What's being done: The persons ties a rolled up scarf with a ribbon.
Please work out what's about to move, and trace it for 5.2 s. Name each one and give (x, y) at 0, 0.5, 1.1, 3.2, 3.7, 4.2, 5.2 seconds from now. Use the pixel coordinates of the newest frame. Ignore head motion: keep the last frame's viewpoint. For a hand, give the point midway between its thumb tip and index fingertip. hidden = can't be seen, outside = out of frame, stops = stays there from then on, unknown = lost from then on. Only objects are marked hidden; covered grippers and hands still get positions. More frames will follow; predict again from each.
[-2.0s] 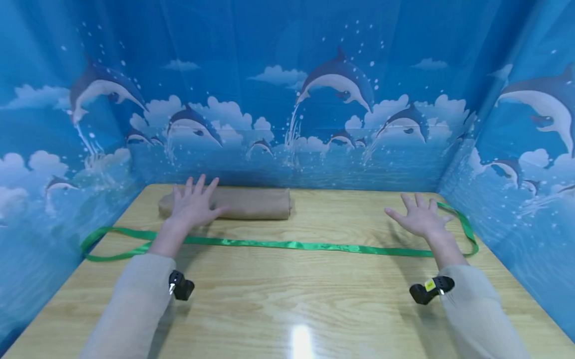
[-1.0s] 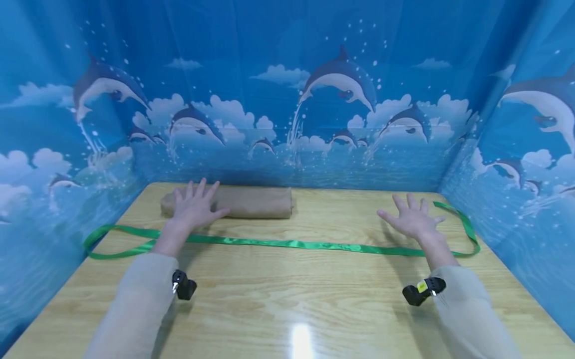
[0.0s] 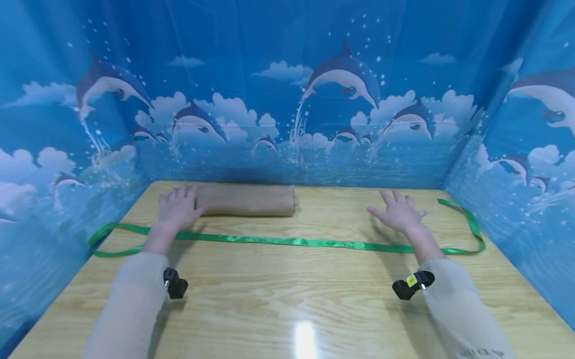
rolled-up tan scarf: (231, 199) (231, 199) (229, 201) (235, 201) (233, 203) (233, 205) (242, 205)
left hand: (200, 195) (180, 199) (168, 200) unknown
right hand: (374, 198) (353, 193) (320, 193) (282, 207) (281, 211) (287, 211) (293, 204)

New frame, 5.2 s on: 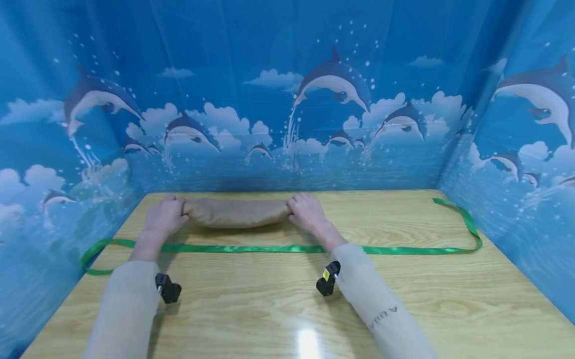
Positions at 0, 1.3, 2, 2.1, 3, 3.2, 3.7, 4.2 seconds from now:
rolled-up tan scarf: (237, 213) (261, 204) (274, 204) (276, 203) (289, 202) (292, 200) (299, 200) (306, 206)
left hand: (184, 211) (206, 205) (220, 200) (222, 199) (233, 197) (235, 197) (241, 197) (248, 197)
right hand: (289, 210) (313, 206) (328, 206) (330, 205) (344, 205) (350, 205) (357, 207) (362, 211)

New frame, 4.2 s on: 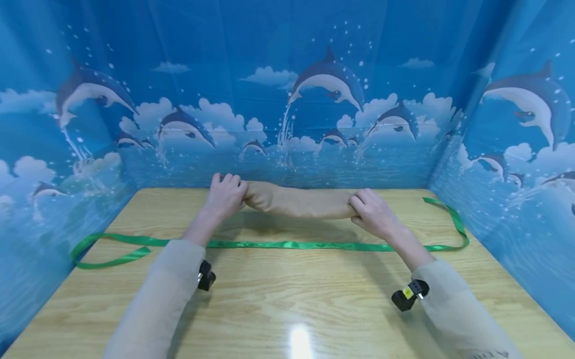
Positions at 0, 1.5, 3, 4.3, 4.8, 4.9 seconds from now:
rolled-up tan scarf: (299, 202) (295, 221) (286, 230) (288, 237) stops
left hand: (242, 193) (255, 189) (269, 183) (280, 186) (281, 197) (280, 196)
right hand: (354, 209) (337, 223) (295, 264) (283, 286) (282, 291) (281, 292)

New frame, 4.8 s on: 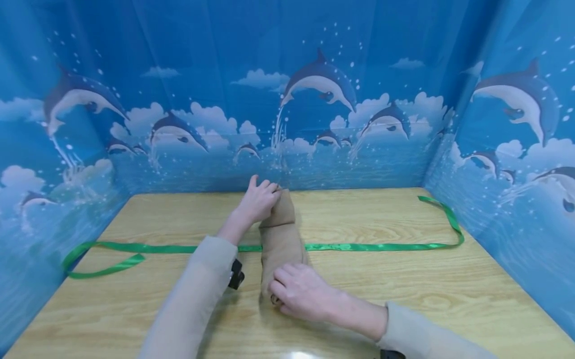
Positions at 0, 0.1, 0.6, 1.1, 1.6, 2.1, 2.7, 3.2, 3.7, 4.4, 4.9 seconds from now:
left hand: (276, 199) (275, 198) (278, 199) (269, 202) (263, 207) (261, 208) (263, 215) (246, 214) (237, 218) (231, 242) (225, 255)
right hand: (277, 295) (277, 296) (275, 303) (274, 305) (272, 308) (270, 312) (273, 300) (295, 250) (318, 239) (342, 242) (354, 249)

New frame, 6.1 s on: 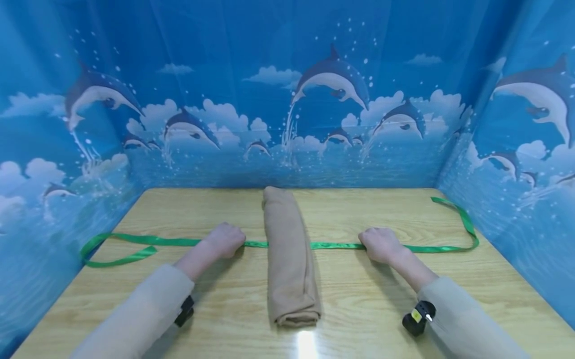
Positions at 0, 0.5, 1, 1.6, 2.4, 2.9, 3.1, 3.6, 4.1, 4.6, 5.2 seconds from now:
left hand: (231, 246) (230, 235) (215, 234) (202, 231) (203, 226) (204, 220) (211, 206) (221, 197) (235, 193) (245, 192) (261, 189)
right hand: (368, 245) (371, 243) (376, 241) (382, 239) (377, 220) (372, 214) (372, 207) (367, 195) (357, 192) (338, 195) (326, 195)

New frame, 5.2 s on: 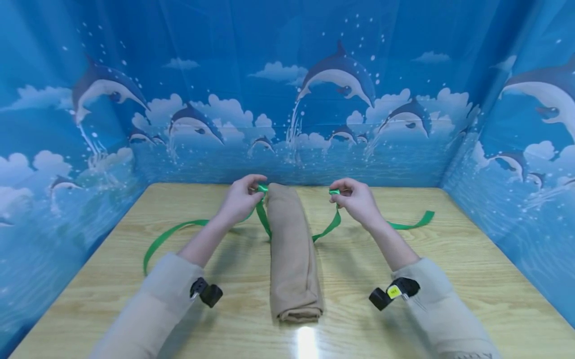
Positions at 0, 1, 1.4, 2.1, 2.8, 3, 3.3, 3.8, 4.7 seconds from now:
green satin ribbon: (320, 235) (320, 239) (321, 239) (321, 238) (297, 203) (297, 203) (297, 202) stops
left hand: (265, 186) (284, 187) (286, 190) (289, 187) (296, 189) (298, 190) (297, 192) stops
right hand: (330, 193) (312, 195) (307, 200) (301, 201) stops

